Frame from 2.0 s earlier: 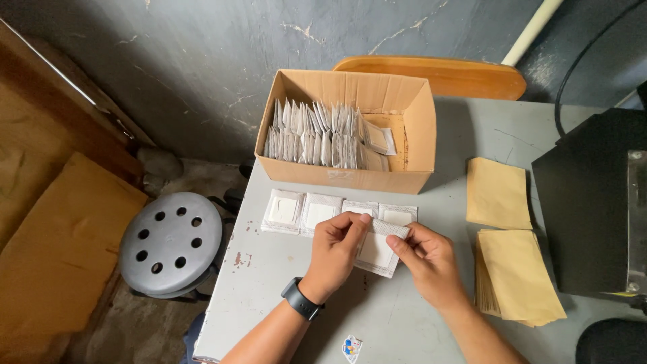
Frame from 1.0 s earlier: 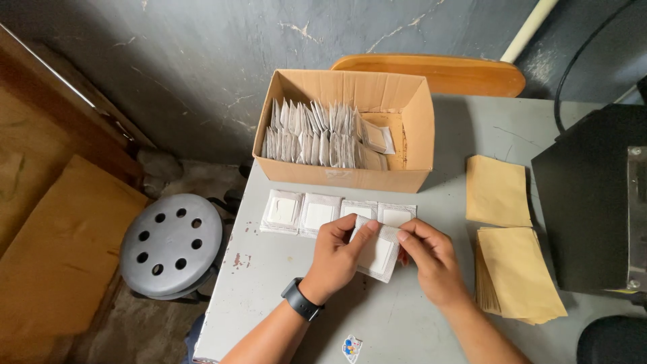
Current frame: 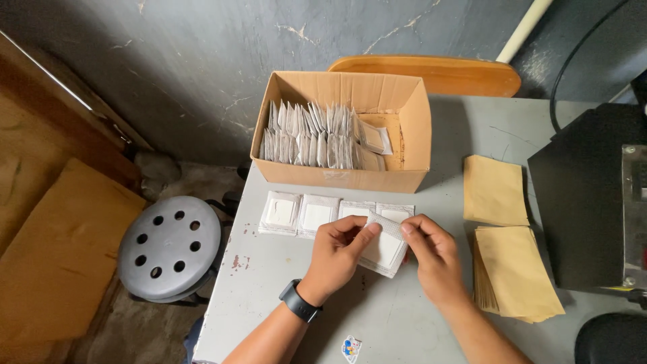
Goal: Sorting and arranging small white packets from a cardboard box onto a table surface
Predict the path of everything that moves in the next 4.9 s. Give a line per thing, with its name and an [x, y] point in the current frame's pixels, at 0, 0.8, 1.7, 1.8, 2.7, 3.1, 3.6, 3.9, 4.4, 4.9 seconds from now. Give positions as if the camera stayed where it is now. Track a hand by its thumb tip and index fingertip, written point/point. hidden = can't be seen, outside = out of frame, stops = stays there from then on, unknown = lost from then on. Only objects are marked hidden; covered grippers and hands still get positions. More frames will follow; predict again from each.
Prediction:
white square packet: [383, 245] [382, 238] [403, 225] [406, 222] [390, 238] stops
left hand: [377, 226]/[378, 235] [361, 221]/[365, 228] [377, 233]/[370, 242] [378, 234]/[371, 242] [363, 218]/[363, 226] [360, 218]/[362, 225] [358, 218]/[360, 225] [349, 213]/[354, 216] [356, 216]/[359, 220] [362, 216]/[363, 223]
right hand: [407, 226]/[401, 240] [397, 236]/[391, 239] [408, 224]/[402, 225] [412, 221]/[406, 223] [392, 236]/[387, 243] [392, 236]/[386, 242] [390, 238]/[385, 245] [393, 236]/[384, 238] [391, 239]/[383, 242] [388, 239]/[385, 248]

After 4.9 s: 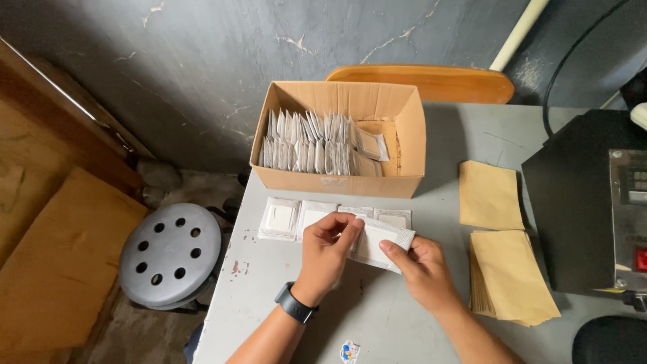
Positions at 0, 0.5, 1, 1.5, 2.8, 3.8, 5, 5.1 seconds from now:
white square packet: [382, 245] [380, 246] [379, 245] [379, 245] [387, 241] [374, 222] [371, 220] [375, 216]
left hand: [358, 221]/[359, 228] [355, 221]/[357, 226] [353, 221]/[356, 224] [340, 213]/[345, 218] [350, 217]/[349, 243] [367, 229]/[363, 227] [373, 246]/[374, 221] [373, 242]/[369, 226]
right hand: [384, 244]/[382, 254] [384, 246]/[381, 253] [384, 246]/[389, 262] [384, 246]/[382, 257] [390, 241]/[381, 236] [387, 240]/[377, 234] [389, 242]/[388, 253] [392, 239]/[390, 251]

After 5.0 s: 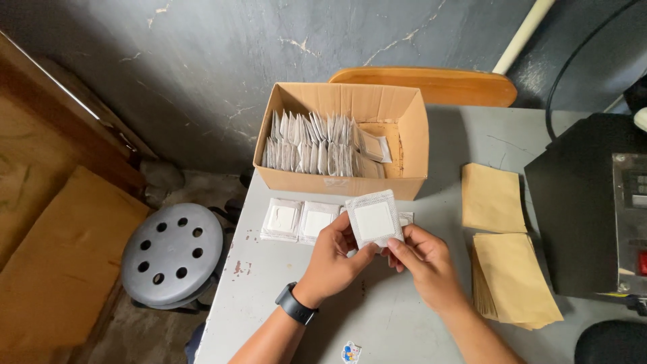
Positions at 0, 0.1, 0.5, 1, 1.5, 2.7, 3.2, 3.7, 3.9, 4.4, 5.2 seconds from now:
white square packet: [374, 219] [378, 216] [384, 214] [392, 217] [400, 232] [406, 226] [397, 230] [400, 228] [400, 229] [394, 232] [395, 231]
left hand: [376, 245]/[377, 221] [376, 241]/[373, 226] [372, 234]/[374, 227] [371, 231]/[373, 232] [377, 237]/[369, 245] [373, 234]/[370, 241] [382, 245]/[372, 249] [387, 245]/[397, 254] [389, 249]/[396, 254] [368, 230]/[367, 251] [366, 229]/[368, 244]
right hand: [392, 241]/[390, 253] [395, 239]/[393, 250] [400, 236]/[392, 242] [400, 234]/[390, 238] [394, 240]/[397, 261] [402, 234]/[392, 240] [404, 235]/[400, 240] [407, 233]/[405, 241] [408, 233]/[403, 241] [401, 236]/[397, 245] [402, 236]/[397, 243]

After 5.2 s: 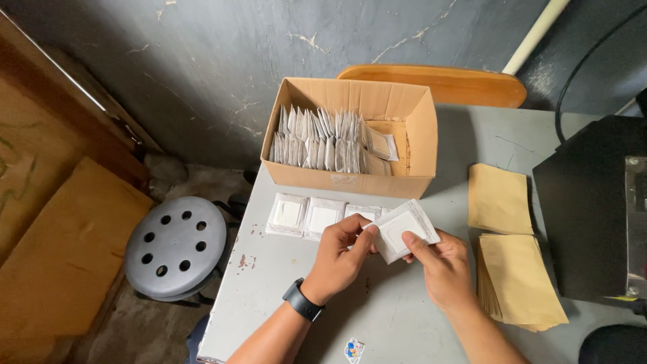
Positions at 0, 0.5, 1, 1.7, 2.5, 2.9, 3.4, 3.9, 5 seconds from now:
white square packet: [401, 231] [403, 231] [406, 228] [412, 220] [389, 222] [384, 220] [370, 218] [358, 219] [345, 221]
left hand: [373, 227]/[375, 243] [356, 220]/[361, 227] [394, 253]/[387, 257] [377, 230]/[373, 246] [224, 160]/[209, 148] [237, 151]/[234, 144] stops
right hand: [408, 235]/[403, 243] [408, 235]/[403, 241] [412, 234]/[406, 239] [419, 224]/[415, 231] [404, 231]/[391, 226] [399, 237]/[385, 218] [386, 234]/[373, 212] [370, 236]/[359, 216] [325, 243]/[320, 203]

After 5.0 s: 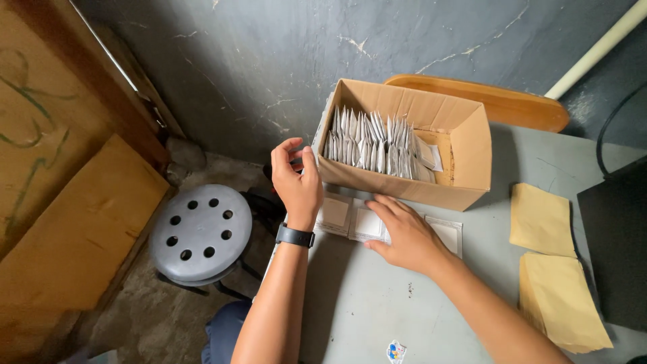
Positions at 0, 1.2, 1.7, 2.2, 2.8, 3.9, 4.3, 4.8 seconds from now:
white square packet: [394, 226] [406, 230] [424, 227] stops
white square packet: [423, 173] [423, 173] [423, 173] [417, 168] [463, 147] [479, 242] [479, 248] [466, 252]
left hand: [305, 151]/[300, 143] [316, 150]/[312, 151] [314, 150]/[311, 150] [319, 151]/[312, 148] [346, 158]/[335, 143] [460, 256]/[459, 250] [461, 255]/[449, 257] [449, 235]/[449, 242]
right hand: [371, 246]/[370, 206] [403, 255]/[402, 216] [437, 166]/[441, 156] [422, 170]/[426, 177] [490, 136]/[479, 137] [476, 255]/[469, 253] [477, 257]/[465, 252] [465, 262]/[453, 252]

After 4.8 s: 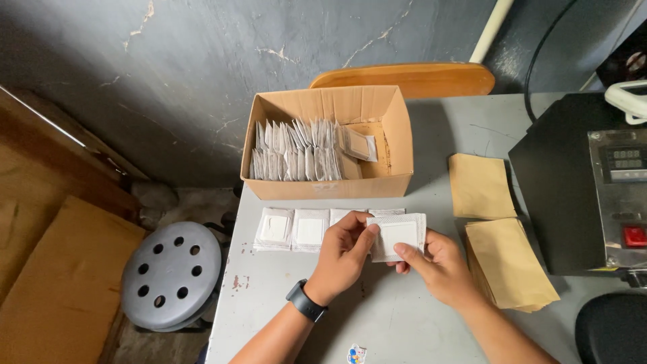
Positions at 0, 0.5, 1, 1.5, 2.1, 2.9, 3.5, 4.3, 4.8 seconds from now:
white square packet: [396, 238] [391, 242] [393, 240] [404, 230] [399, 237] [394, 224] [395, 229] [394, 230] [390, 228]
left hand: [373, 226]/[375, 232] [372, 223]/[373, 229] [372, 224]/[371, 236] [382, 233]/[376, 245] [372, 226]/[363, 255] [365, 220]/[374, 214] [375, 234]/[367, 204] [368, 227]/[364, 214] [376, 228]/[372, 214]
right hand: [399, 247]/[390, 239] [392, 253]/[390, 263] [395, 252]/[391, 263] [406, 241]/[397, 252] [399, 248]/[389, 256] [396, 246]/[387, 263] [394, 249]/[384, 261] [391, 255]/[380, 260] [408, 237]/[399, 247]

